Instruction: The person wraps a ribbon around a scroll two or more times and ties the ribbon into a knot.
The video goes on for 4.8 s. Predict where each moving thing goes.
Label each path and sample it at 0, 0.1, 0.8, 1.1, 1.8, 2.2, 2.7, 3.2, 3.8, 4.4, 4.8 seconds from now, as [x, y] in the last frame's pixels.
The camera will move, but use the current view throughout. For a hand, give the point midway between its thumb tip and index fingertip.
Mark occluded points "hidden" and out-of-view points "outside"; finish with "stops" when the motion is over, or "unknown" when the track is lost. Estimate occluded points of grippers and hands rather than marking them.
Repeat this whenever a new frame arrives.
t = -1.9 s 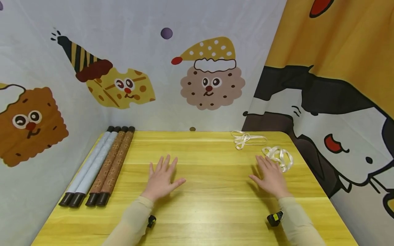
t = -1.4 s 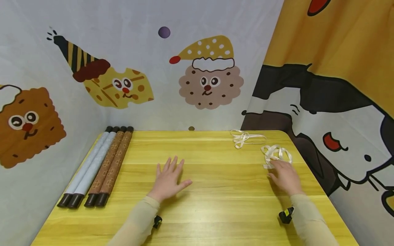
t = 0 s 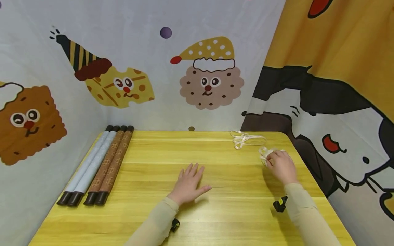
wide cream satin ribbon: [265, 155] [263, 156] [270, 162] [267, 164] [261, 166] [258, 166] [257, 167] [258, 168] [259, 168] [225, 162] [226, 162]
left hand: [208, 177] [209, 176] [212, 165] [213, 167] [211, 170] [207, 169] [205, 169] [201, 167] [195, 162] [183, 157] [174, 157]
right hand: [269, 162] [266, 160] [234, 162] [224, 167] [216, 171] [216, 164] [210, 168] [214, 171] [218, 171] [229, 164] [234, 165]

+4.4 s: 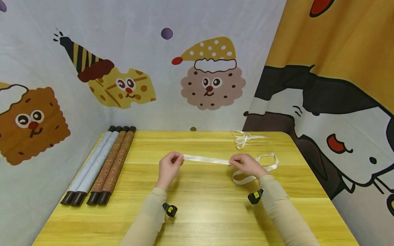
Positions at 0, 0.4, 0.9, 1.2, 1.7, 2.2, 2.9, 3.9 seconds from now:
left hand: [184, 157] [175, 157] [163, 159] [156, 160] [148, 165] [145, 161] [145, 165] [122, 156]
right hand: [231, 165] [235, 166] [237, 167] [238, 168] [235, 167] [240, 163] [239, 165] [237, 168]

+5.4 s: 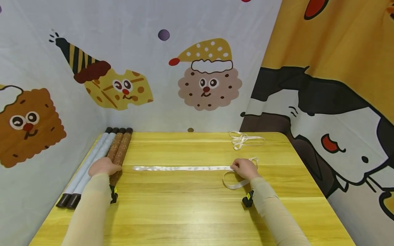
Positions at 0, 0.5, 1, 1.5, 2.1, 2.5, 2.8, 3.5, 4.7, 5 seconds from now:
brown patterned scroll: [114, 163] [118, 163] [134, 157] [166, 157] [183, 164] [187, 163] [189, 163] stops
left hand: [115, 169] [120, 169] [135, 160] [168, 159] [184, 164] [191, 166] [193, 165] [191, 160] [156, 166] [155, 168]

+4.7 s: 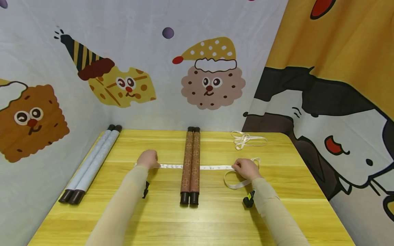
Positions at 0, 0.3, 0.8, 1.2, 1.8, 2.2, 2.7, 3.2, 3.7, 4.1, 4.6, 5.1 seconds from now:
wide cream satin ribbon: [220, 167] [221, 168] [221, 167] [221, 167] [218, 164] [214, 164] [210, 163] [208, 163] stops
left hand: [158, 165] [157, 166] [157, 164] [158, 164] [154, 151] [143, 146] [130, 142] [115, 138] [104, 136] [102, 137] [104, 138] [110, 144]
right hand: [235, 168] [235, 168] [235, 168] [235, 168] [238, 161] [241, 160] [243, 156] [250, 153] [261, 147] [268, 142] [266, 142] [260, 146]

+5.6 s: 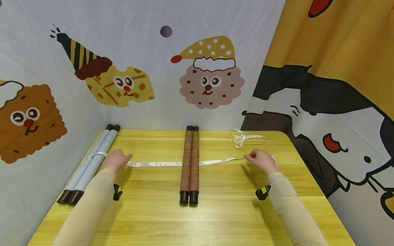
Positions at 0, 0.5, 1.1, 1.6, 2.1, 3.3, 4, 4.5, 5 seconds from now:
left hand: [127, 159] [138, 168] [153, 166] [153, 165] [152, 159] [160, 146] [160, 143] [160, 137] [165, 129]
right hand: [248, 158] [245, 164] [238, 163] [237, 160] [239, 160] [243, 144] [245, 143] [240, 135] [226, 121]

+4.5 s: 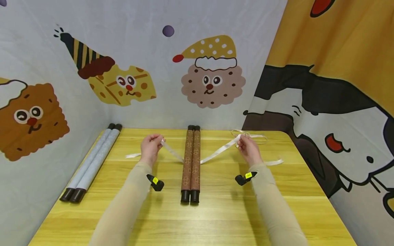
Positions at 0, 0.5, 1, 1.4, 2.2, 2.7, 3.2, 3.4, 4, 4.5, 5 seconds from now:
wide cream satin ribbon: [205, 160] [206, 155] [205, 153] [204, 151] [198, 138] [194, 137] stops
left hand: [162, 136] [167, 128] [168, 117] [172, 117] [186, 123] [190, 127] stops
right hand: [241, 135] [227, 121] [220, 120] [214, 120] [195, 124] [192, 128] stops

